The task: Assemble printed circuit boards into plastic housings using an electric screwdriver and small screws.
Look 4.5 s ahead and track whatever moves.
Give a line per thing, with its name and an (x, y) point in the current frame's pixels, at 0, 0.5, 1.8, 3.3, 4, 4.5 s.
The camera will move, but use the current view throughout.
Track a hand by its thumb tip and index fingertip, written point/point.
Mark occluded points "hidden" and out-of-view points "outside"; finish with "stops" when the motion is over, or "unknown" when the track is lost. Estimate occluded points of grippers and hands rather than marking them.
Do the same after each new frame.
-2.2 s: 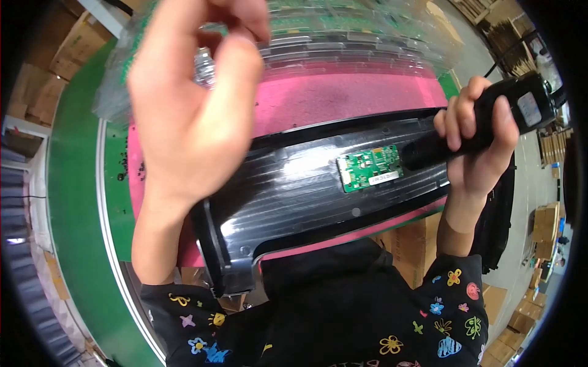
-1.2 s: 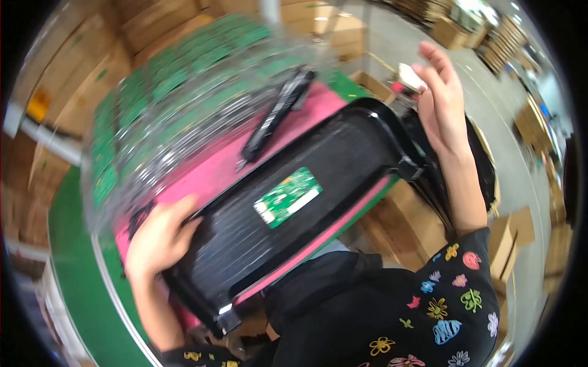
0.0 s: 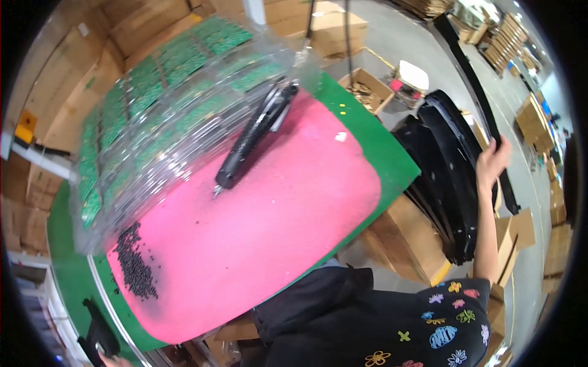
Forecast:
black electric screwdriver: (255, 136) (255, 136) (255, 136) (255, 136) (213, 123) (212, 175)
black plastic housing with circuit board: (98, 336) outside stops
black plastic housing: (478, 96) (287, 240) (217, 288) (237, 257) (245, 254) (245, 254)
green circuit board: hidden hidden (163, 197) (257, 228) stops
left hand: (101, 348)/(96, 346) (202, 253)/(186, 224) (184, 260)/(139, 202) (148, 236)/(138, 226) (132, 246)/(128, 239) (198, 235)/(196, 219)
right hand: (493, 139)/(499, 134) (368, 234)/(362, 227) (173, 250)/(134, 125) (319, 148)/(310, 111) (199, 110)/(194, 93) (269, 81)/(202, 81)

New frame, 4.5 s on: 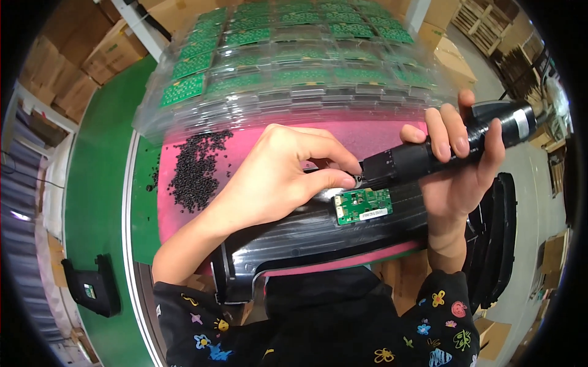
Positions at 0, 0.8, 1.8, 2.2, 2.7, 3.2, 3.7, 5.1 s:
black electric screwdriver: (446, 147) (458, 177) (470, 157) (463, 151) (460, 140) (459, 215) (451, 221) (363, 131)
left hand: (344, 183)/(351, 167) (343, 181)/(346, 162) (342, 192)/(340, 186) (333, 225)/(330, 216) (326, 217)/(329, 211) (354, 215)/(350, 194) (353, 214)/(351, 197) (307, 174)/(314, 166)
right hand: (495, 118)/(461, 80) (529, 189)/(515, 140) (485, 153)/(462, 124) (454, 148)/(439, 127) (424, 139)/(418, 119) (531, 242)/(532, 192) (510, 270)/(524, 210) (327, 175)/(329, 138)

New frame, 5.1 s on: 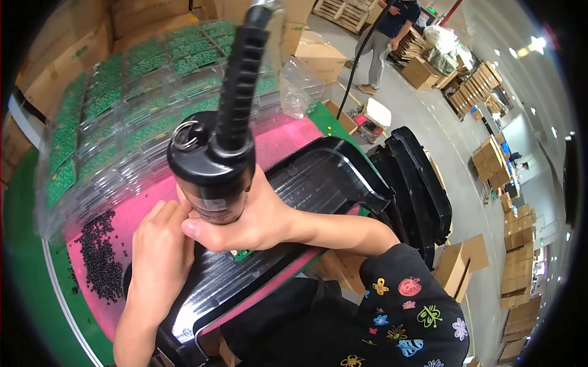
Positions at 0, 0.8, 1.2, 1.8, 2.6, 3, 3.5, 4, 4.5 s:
black electric screwdriver: (213, 170) (376, 198) (349, 198) (255, 227) (301, 167) (322, 174) (342, 209) (366, 206) (362, 159)
left hand: (187, 228)/(190, 218) (231, 247)/(224, 239) (224, 220)/(210, 220) (206, 230)/(200, 216) (215, 217)/(206, 211) (215, 216)/(209, 206) (240, 242)/(235, 232) (257, 277)/(239, 206) (171, 205)/(157, 192)
right hand: (186, 233)/(178, 195) (412, 234)/(367, 185) (304, 250)/(286, 203) (225, 277)/(214, 255) (235, 248)/(222, 208) (245, 268)/(228, 221) (428, 245)/(388, 190) (427, 232)/(392, 177) (342, 178)/(321, 159)

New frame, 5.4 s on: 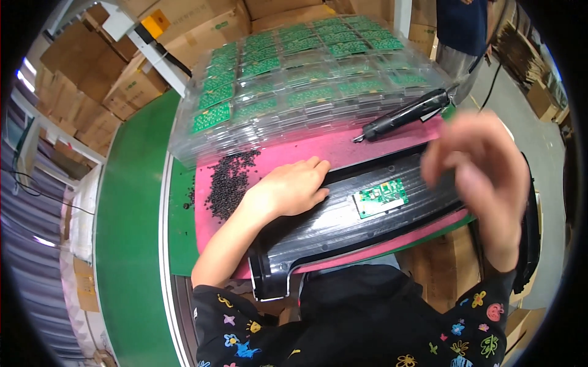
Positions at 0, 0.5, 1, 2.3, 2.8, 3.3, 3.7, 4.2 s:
black plastic housing: (363, 211) (354, 207) (361, 190) (104, 180) (124, 270) stops
green circuit board: (380, 198) (380, 198) (380, 198) (88, 171) hidden hidden hidden (121, 284)
black plastic housing: hidden hidden hidden hidden (527, 217) (514, 216) (530, 208) (396, 210)
left hand: (325, 192)/(318, 173) (322, 191)/(315, 170) (318, 189)/(313, 169) (148, 261)/(142, 248) (122, 238)/(127, 234) (131, 241)/(121, 232) (246, 186)/(223, 164) (326, 191)/(322, 172)
right hand: (453, 172)/(431, 129) (496, 336)/(496, 325) unknown

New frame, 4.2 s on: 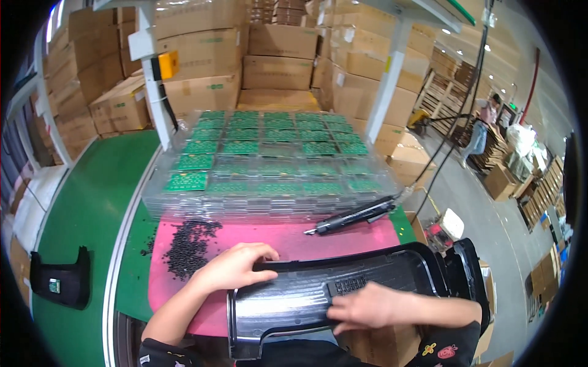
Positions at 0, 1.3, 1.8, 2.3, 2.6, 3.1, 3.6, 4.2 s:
black electric screwdriver: (355, 216) (355, 216) (355, 216) (355, 216) (355, 216) (349, 209) (362, 205) (390, 244)
black plastic housing: (335, 294) (306, 295) stops
green circuit board: hidden (326, 250) (314, 285) (313, 285) (320, 278) stops
left hand: (275, 273)/(274, 256) (296, 275)/(304, 238) (291, 304)/(290, 278) (290, 304)/(290, 278) (301, 282)/(295, 264) (213, 259)/(212, 248) (219, 243)/(220, 237) (316, 281)/(306, 265)
right hand: (339, 330)/(341, 313) (349, 261)/(349, 226) (337, 296)/(334, 269) (337, 295)/(333, 269) (363, 268)/(372, 234) (376, 197)/(393, 182) (393, 184)/(367, 172) (458, 241)/(417, 222)

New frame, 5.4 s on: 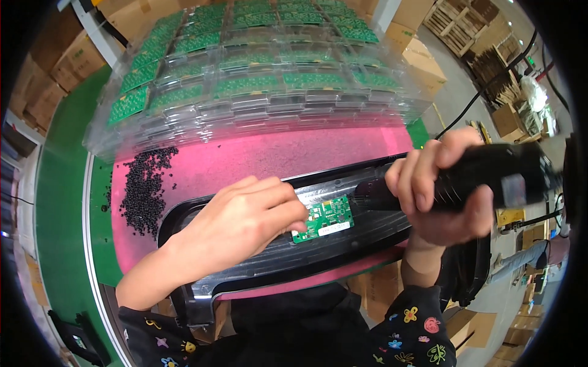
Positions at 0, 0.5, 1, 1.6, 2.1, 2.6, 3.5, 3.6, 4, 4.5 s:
black electric screwdriver: (459, 179) (434, 164) (426, 159) (430, 263) (406, 215) (370, 182) (406, 232) (409, 235) (404, 229) (365, 238)
left hand: (295, 230)/(291, 219) (286, 245)/(294, 232) (287, 239)/(296, 228) (307, 235)/(305, 220) (287, 205)/(288, 196) (276, 175)/(265, 176) (303, 235)/(290, 212) (304, 237)/(293, 215) (298, 204)/(277, 203) (282, 201)/(279, 197)
right hand: (499, 194)/(444, 151) (451, 165)/(411, 146) (406, 162)/(390, 141) (508, 321)/(504, 253) (468, 249)/(404, 181) (331, 212)/(328, 166) (506, 265)/(472, 204) (503, 277)/(471, 211) (412, 288)/(367, 212) (289, 296)/(286, 243)

